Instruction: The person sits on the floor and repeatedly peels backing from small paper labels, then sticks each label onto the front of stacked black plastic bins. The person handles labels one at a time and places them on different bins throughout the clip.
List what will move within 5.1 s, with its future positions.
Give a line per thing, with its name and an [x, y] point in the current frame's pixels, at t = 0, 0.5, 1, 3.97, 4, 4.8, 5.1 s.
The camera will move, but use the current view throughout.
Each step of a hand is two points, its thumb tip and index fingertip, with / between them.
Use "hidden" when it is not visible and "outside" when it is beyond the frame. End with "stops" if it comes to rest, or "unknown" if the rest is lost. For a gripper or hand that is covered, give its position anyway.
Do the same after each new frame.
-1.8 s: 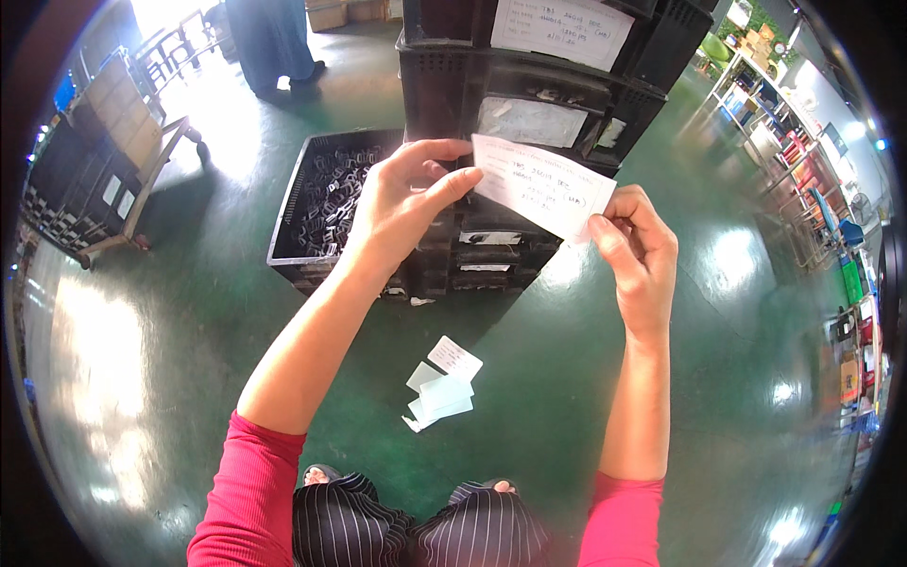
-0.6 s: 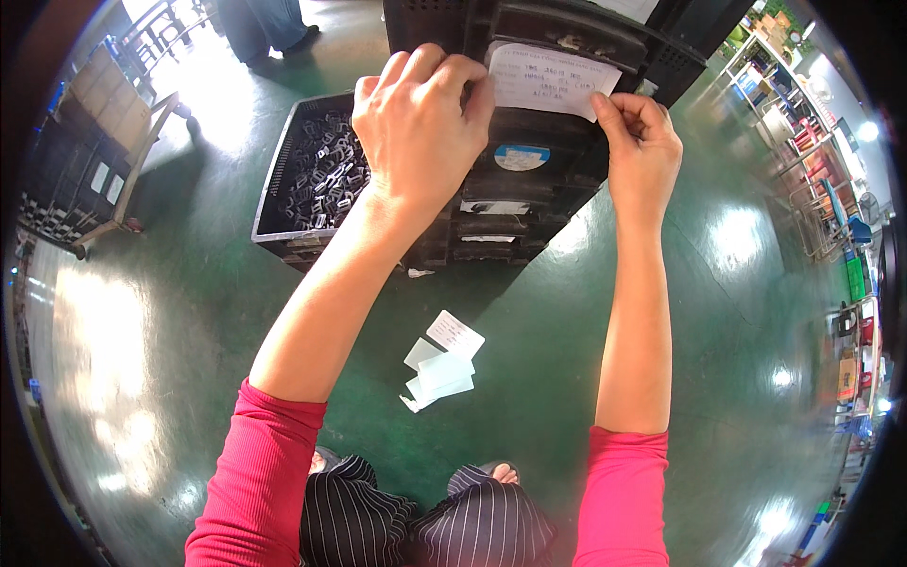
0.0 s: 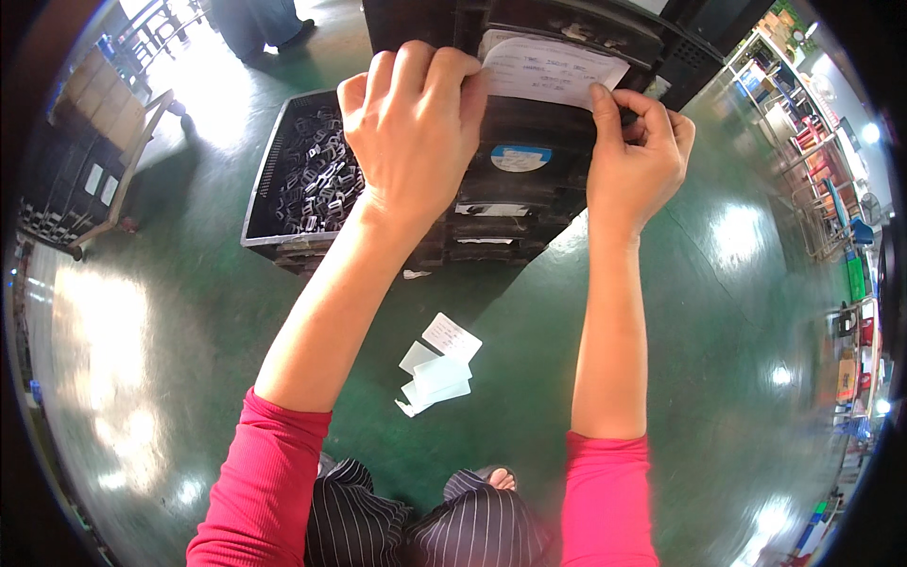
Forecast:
white handwritten label: [451, 337] [451, 337] [451, 337] [442, 337] [441, 339] [414, 370] [369, 342]
left hand: [475, 74]/[467, 69] [483, 74]/[416, 24] [483, 41]/outside [410, 367]/[416, 361] [410, 370]/[416, 362] [435, 362]/[445, 351] [417, 333]/[429, 310]
right hand: [594, 94]/[615, 104] [587, 90]/[718, 116] [594, 60]/[721, 87] [443, 326]/[449, 313] [444, 325]/[449, 314] [480, 304]/[477, 300] [433, 332]/[439, 333]

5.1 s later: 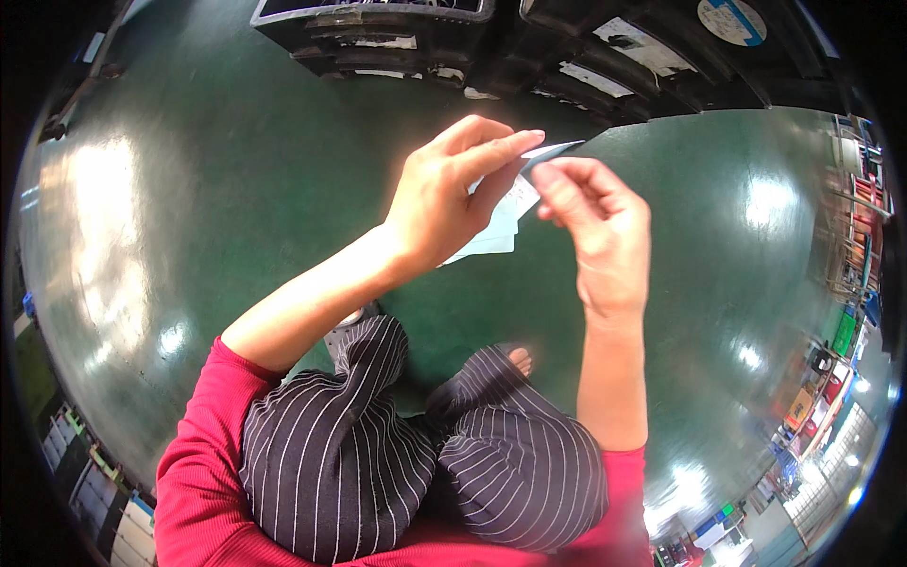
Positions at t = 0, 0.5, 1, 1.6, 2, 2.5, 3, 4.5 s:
white handwritten label: [544, 153] [565, 158] [555, 163] [558, 159] [565, 155] [566, 159] [567, 163] [556, 176]
pale blue backing sheet: hidden [568, 160] [558, 164] [560, 162] [565, 156] [566, 161] [567, 164] [556, 180]
left hand: [509, 164]/[540, 137] [531, 171]/[543, 154] [527, 162]/[532, 162] [536, 170]/[537, 164] [526, 175]/[532, 155] [528, 178]/[534, 158] [532, 179]/[534, 163] [540, 175]/[539, 167]

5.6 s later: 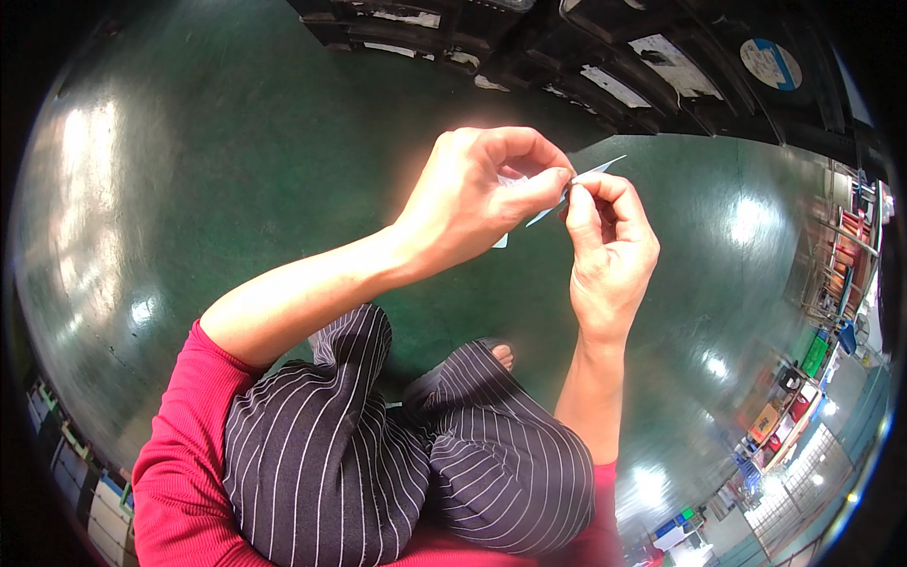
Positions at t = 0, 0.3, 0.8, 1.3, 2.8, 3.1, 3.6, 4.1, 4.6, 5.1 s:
left hand: [563, 183]/[558, 176] [562, 189]/[564, 171] [558, 185]/[568, 170] [567, 182]/[562, 175] [564, 192]/[572, 173] [566, 190]/[571, 173] [566, 190]/[567, 172] [568, 188]/[563, 179] [576, 195]/[577, 187] [571, 198]/[567, 185]

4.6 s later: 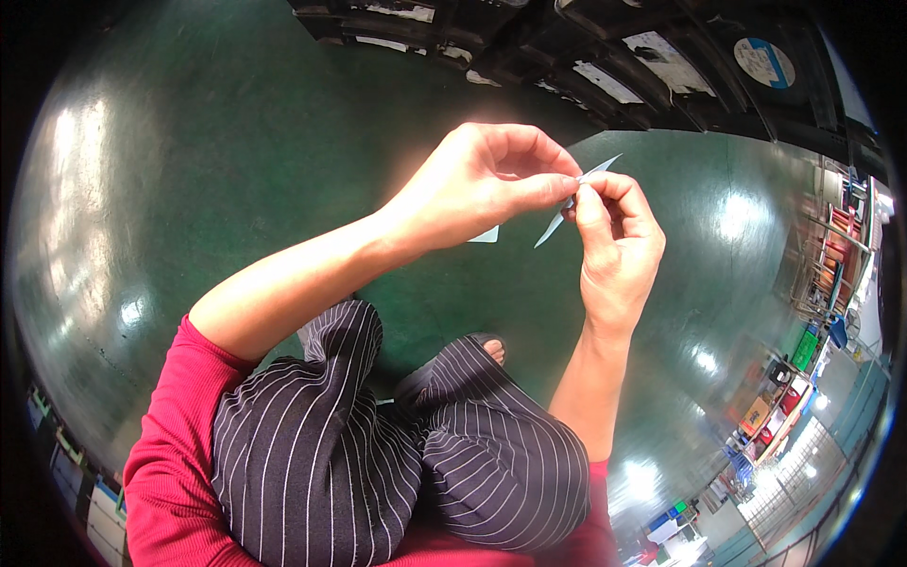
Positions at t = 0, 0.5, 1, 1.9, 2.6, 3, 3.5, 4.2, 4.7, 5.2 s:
white handwritten label: [578, 186] [572, 188] [569, 186] [455, 89] [586, 103] [688, 153] [729, 77] [747, 57] stops
pale blue backing sheet: [575, 191] [571, 193] [568, 193] [500, 209] stops
left hand: [570, 187]/[570, 179] [564, 190]/[560, 178] [559, 182]/[556, 177] [440, 84]/[442, 82] [535, 139]/[556, 125] [623, 83]/[610, 60] [694, 28]/[681, 3] [712, 12]/[707, 7] [706, 3]/[710, 5] [705, 2]/[711, 3]
right hand: [580, 188]/[579, 186] [569, 191]/[571, 192] [565, 193]/[569, 193] [543, 189]/[543, 182] [610, 139]/[621, 145] [727, 222]/[739, 228] [753, 125]/[759, 132] [759, 89]/[766, 101] [758, 85]/[766, 97] [759, 81]/[765, 96]

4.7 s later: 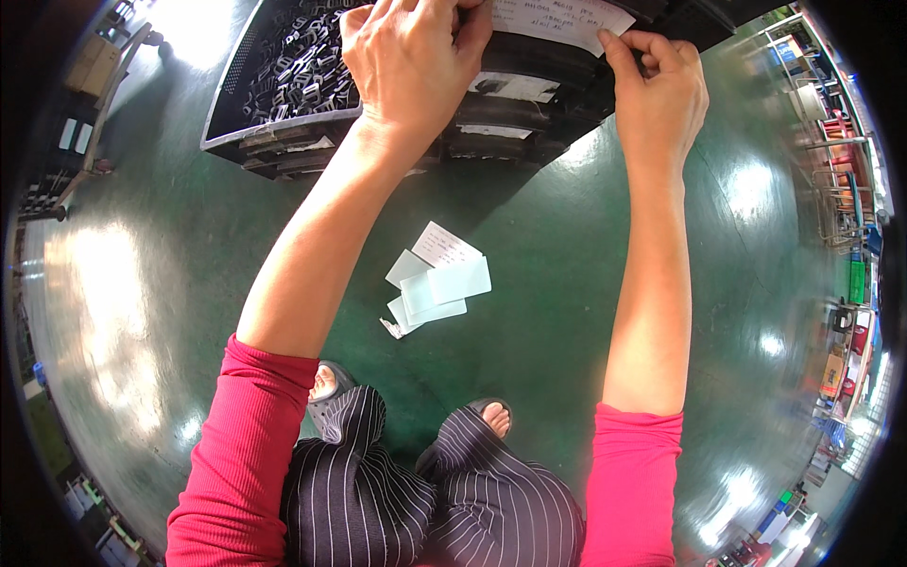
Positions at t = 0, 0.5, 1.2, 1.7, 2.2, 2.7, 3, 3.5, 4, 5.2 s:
white handwritten label: [445, 245] [445, 245] [445, 245] [445, 245] [445, 245] [445, 245] [445, 245] [440, 247] [463, 230] [403, 244]
left hand: [471, 8]/[465, 9] [471, 7]/[466, 7] [469, 4]/outside [484, 4]/outside [468, 18]/outside outside [376, 166]/[365, 134] [376, 260]/[385, 240] [393, 265]/[399, 239] [413, 246]/[422, 238]
right hand: [599, 37]/[622, 43] [597, 33]/[620, 42] [599, 41]/[734, 81] [605, 32]/[728, 60] [587, 51]/[756, 47] [626, 41]/[747, 41] [482, 240]/[491, 227] [451, 258]/[468, 245] [481, 221]/[492, 216] [431, 245]/[432, 241]

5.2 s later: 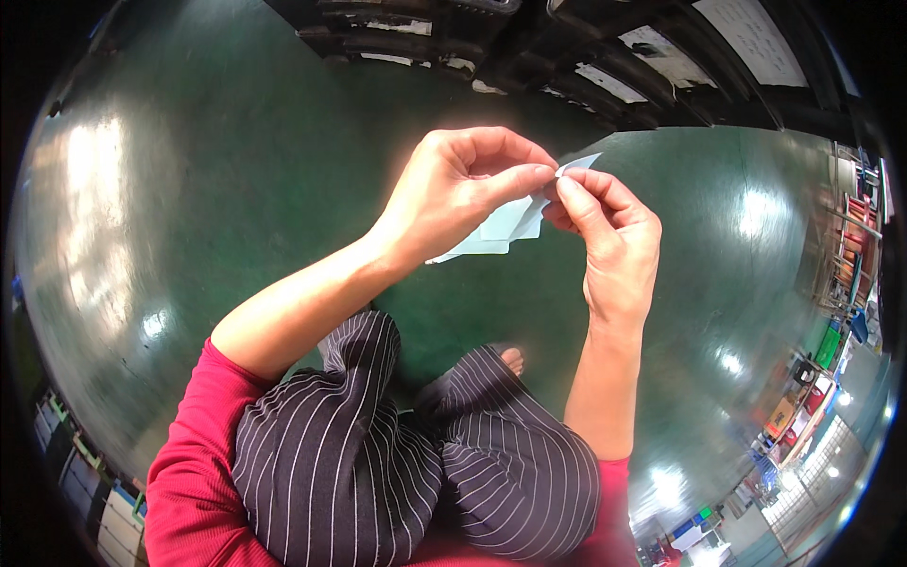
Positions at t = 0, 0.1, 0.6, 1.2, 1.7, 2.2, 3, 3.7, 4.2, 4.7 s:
white handwritten label: [564, 176] [561, 176] [557, 172] [560, 168] [575, 158] [575, 157] [573, 164] [566, 171] [572, 176] [519, 138]
pale blue backing sheet: [561, 181] [560, 183] [559, 179] [563, 177] [580, 162] [581, 162] [580, 168] [573, 181] [575, 186] [535, 152]
left hand: [547, 177]/[548, 168] [545, 177]/[545, 171] [549, 174]/[549, 170] [551, 176]/[550, 167] [549, 173]/[555, 154] [553, 174]/[553, 158] [557, 176]/[557, 162] [563, 171]/[566, 167] [567, 179]/[563, 167] [495, 116]/[498, 120]
right hand: [564, 181]/[556, 175] [563, 183]/[554, 177] [559, 181]/[552, 175] [563, 179]/[556, 174] [566, 176]/[563, 172] [568, 178]/[564, 172] [568, 180]/[567, 177] [576, 178]/[576, 176] [575, 181]/[573, 179] [546, 182]/[542, 183]

